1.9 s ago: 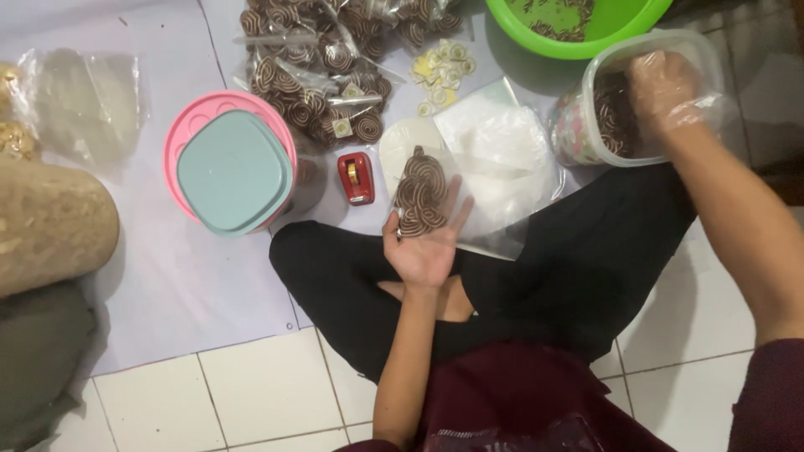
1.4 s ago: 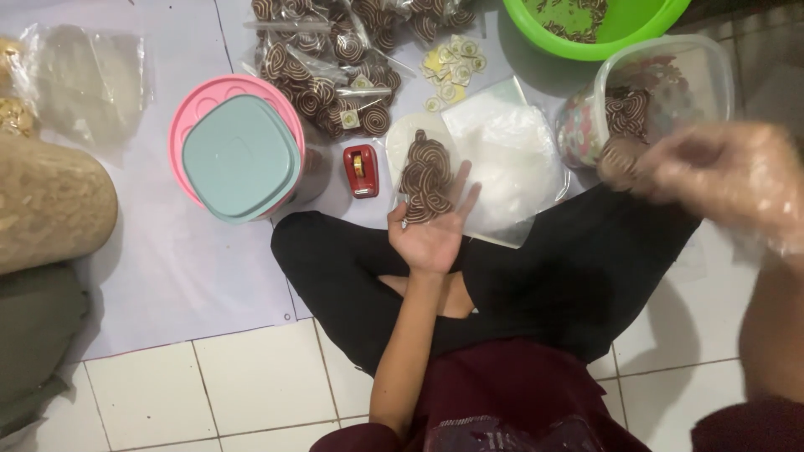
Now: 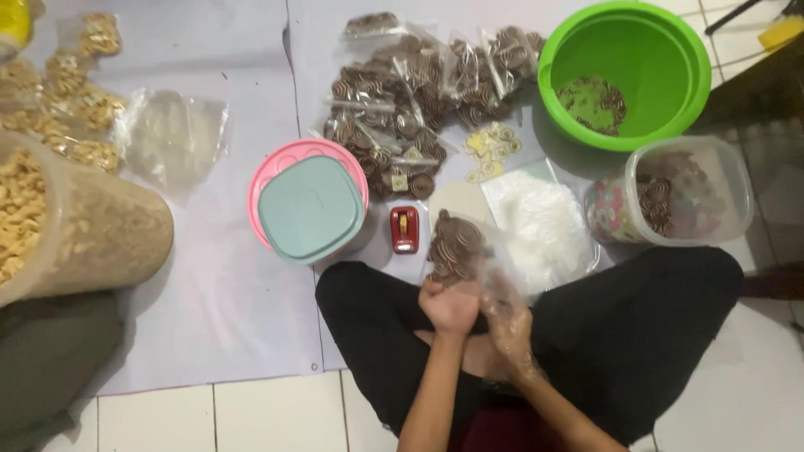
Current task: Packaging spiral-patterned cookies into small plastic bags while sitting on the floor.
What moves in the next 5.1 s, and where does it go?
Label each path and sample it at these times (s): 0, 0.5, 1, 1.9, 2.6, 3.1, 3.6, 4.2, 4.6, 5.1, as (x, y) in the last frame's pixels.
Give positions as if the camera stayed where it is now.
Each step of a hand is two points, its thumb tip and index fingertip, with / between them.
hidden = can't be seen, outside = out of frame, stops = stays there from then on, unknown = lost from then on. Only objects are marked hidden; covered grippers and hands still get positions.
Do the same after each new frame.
clear plastic bag of spiral cookies: (462, 251) (496, 236) (461, 212) (468, 210) (468, 210) (478, 216) (466, 253) (437, 240) (460, 249) (465, 252)
brown spiral cookie: hidden hidden hidden hidden hidden hidden hidden hidden (589, 220) (488, 268)
left hand: (438, 285)/(454, 243) (415, 270)/(416, 238) (382, 257)/(390, 237) (373, 255)/(384, 236) (386, 253)/(392, 237) (439, 232)/(461, 234) (438, 235)/(473, 231) (407, 233)/(434, 221) (432, 235)/(451, 227) (437, 231)/(452, 233)
right hand: (484, 300)/(498, 271) (547, 236)/(532, 221) (496, 195)/(492, 188) (569, 198)/(574, 194) (517, 192)/(518, 193) (468, 208)/(473, 228) (648, 174)/(639, 164) (646, 198)/(645, 192) (609, 223)/(611, 206) (499, 272)/(489, 260)

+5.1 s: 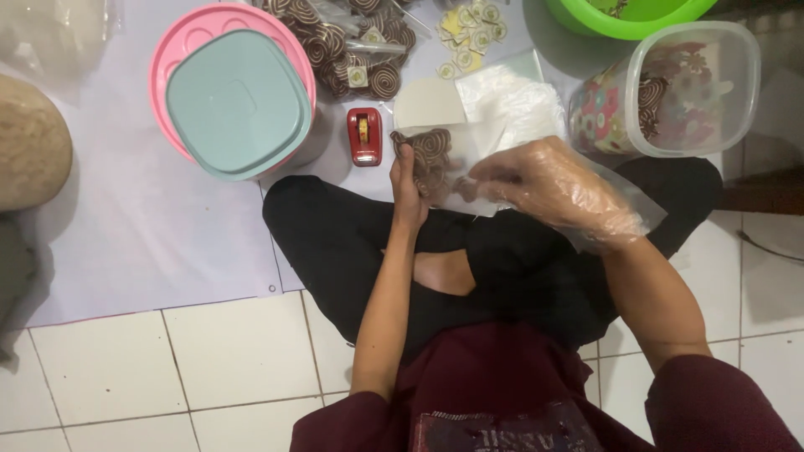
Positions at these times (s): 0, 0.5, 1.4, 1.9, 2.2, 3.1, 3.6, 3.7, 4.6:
clear plastic bag of spiral cookies: (437, 166) (434, 166) (441, 163) (450, 169) (450, 169) (439, 159) (429, 109) stops
brown spiral cookie: hidden hidden (677, 80) (510, 170) (457, 193) hidden hidden hidden hidden
left hand: (405, 140)/(422, 142) (403, 147)/(430, 140) (408, 146)/(434, 137) (415, 147)/(424, 140) (426, 146)/(438, 146) (426, 140)/(422, 133) (340, 154)/(336, 146) (332, 157)/(333, 148) (322, 154)/(328, 145)
right hand: (478, 192)/(467, 177) (686, 100)/(676, 87) (689, 88)/(686, 89) (518, 167)/(510, 152) (472, 179)/(460, 173) (461, 176)/(467, 134) (457, 95)/(456, 87) (453, 96)/(461, 86) (503, 101)/(517, 105)

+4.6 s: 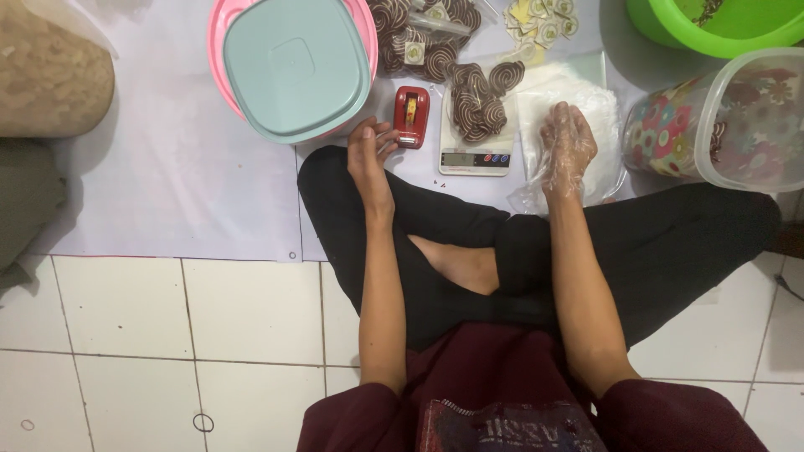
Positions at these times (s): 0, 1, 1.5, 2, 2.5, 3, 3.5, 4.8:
clear plastic bag of spiral cookies: (485, 98) (500, 94) (528, 172) (539, 192) (538, 190) (537, 188) (502, 163) (500, 94)
left hand: (368, 129)/(374, 120) (460, 139)/(467, 134) (498, 168)/(516, 133) (545, 194)/(542, 156) (551, 188)/(547, 154) (525, 172)/(532, 140) (471, 160)/(506, 147) (377, 123)/(371, 116)
right hand: (561, 101)/(573, 108) (531, 85)/(539, 84) (651, 193)/(633, 171) (555, 209)/(566, 184) (554, 205)/(558, 190) (616, 209)/(616, 194) (669, 176)/(682, 158) (526, 87)/(525, 84)

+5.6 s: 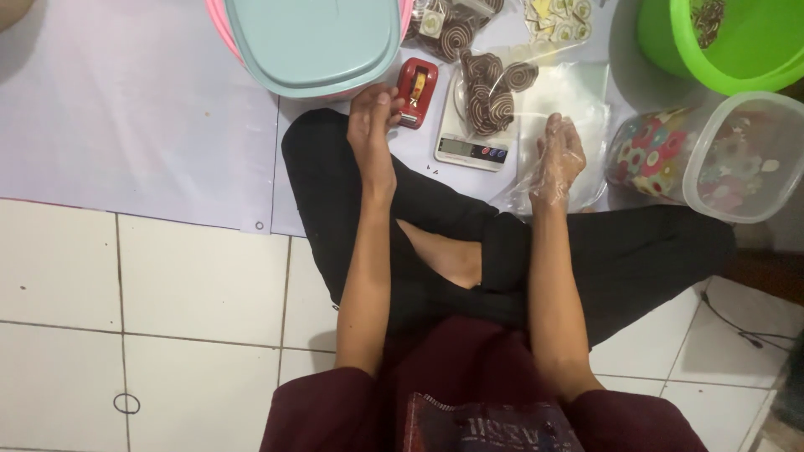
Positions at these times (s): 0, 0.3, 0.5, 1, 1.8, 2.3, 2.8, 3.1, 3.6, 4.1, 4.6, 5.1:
clear plastic bag of spiral cookies: (498, 90) (498, 90) (498, 90) (498, 90) (505, 121) (521, 145) (527, 150) (530, 164) (534, 164) (534, 166) (525, 163) (518, 158)
left hand: (384, 97)/(384, 88) (384, 96)/(383, 85) (384, 97)/(383, 86) (389, 99)/(387, 87) (489, 139)/(493, 108) (510, 170)/(497, 124) (504, 156)/(506, 143) (504, 168)/(516, 164) (506, 162)/(505, 179) (519, 169)/(511, 181) (520, 172)/(509, 179) (522, 158)/(517, 154)
right hand: (554, 116)/(567, 121) (554, 113)/(565, 120) (555, 113)/(567, 121) (560, 109)/(564, 115) (631, 152)/(664, 110) (669, 172)/(651, 130) (613, 207)/(594, 186) (588, 187)/(558, 175) (573, 190)/(573, 138) (554, 181)/(554, 164) (530, 188)/(536, 175) (530, 184)/(540, 177)

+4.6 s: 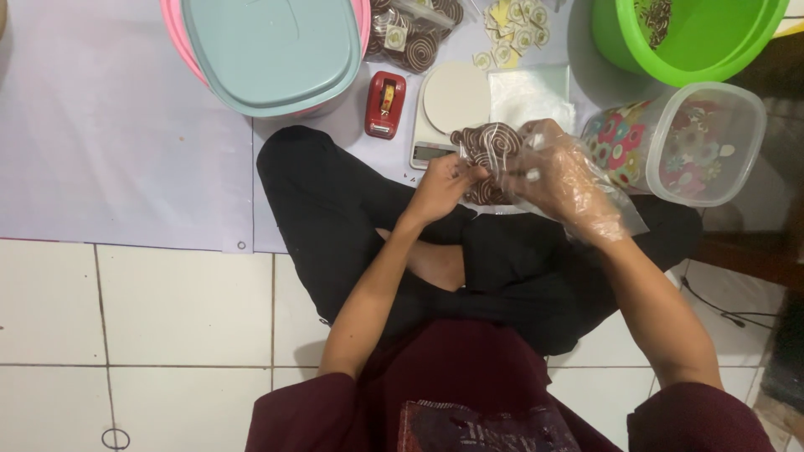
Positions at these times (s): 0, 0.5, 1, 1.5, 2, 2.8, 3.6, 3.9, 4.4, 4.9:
clear plastic bag of spiral cookies: (494, 163) (485, 158) (460, 154) (451, 145) (448, 120) (454, 96) (454, 96) (454, 96) (440, 130) (424, 127)
left hand: (487, 171)/(478, 179) (487, 157)/(483, 154) (449, 160)/(472, 133) (458, 153)/(460, 120) (438, 115)/(417, 97) (356, 124)/(369, 108) (351, 129)/(368, 112) (378, 121)/(387, 108) (409, 114)/(453, 118) (384, 115)/(411, 104)
right hand: (498, 186)/(503, 173) (496, 182)/(505, 175) (700, 141)/(702, 134) (584, 193)/(593, 150) (510, 111)/(501, 102) (520, 101)/(524, 103) (529, 101)/(533, 105) (512, 94)/(516, 92) (474, 139)/(477, 136) (529, 49)/(528, 43)

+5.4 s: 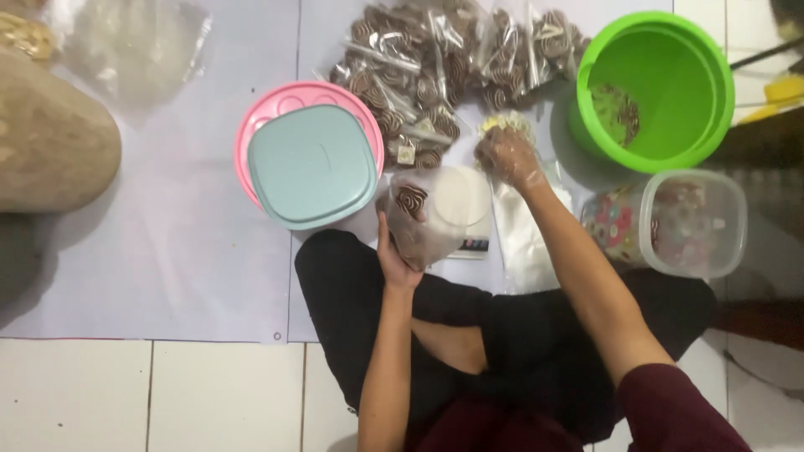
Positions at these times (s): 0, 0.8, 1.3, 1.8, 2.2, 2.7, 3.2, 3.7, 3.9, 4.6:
clear plastic bag of spiral cookies: (417, 216) (427, 213) (447, 222) (474, 232) (464, 227) (455, 217) (483, 256) (496, 263) (500, 278) (498, 290)
small square paper label: hidden (528, 160) (524, 220) (481, 250) (448, 238) (433, 239) hidden hidden hidden hidden
left hand: (378, 210)/(402, 199) (395, 208)/(414, 198) (425, 212)/(435, 198) (479, 266)/(472, 220) (472, 250)/(457, 209) (467, 245)/(450, 208) (475, 271)/(465, 232) (487, 251)/(489, 251) (482, 253)/(484, 251) (486, 275)/(493, 275)
right hand: (479, 157)/(482, 150) (520, 161)/(523, 149) (529, 221)/(535, 207) (495, 250)/(491, 244) (536, 265)/(528, 231) (512, 269)/(552, 201) (518, 264)/(514, 256) (536, 267)/(534, 259) (534, 266)/(531, 261) (545, 276)/(529, 271)

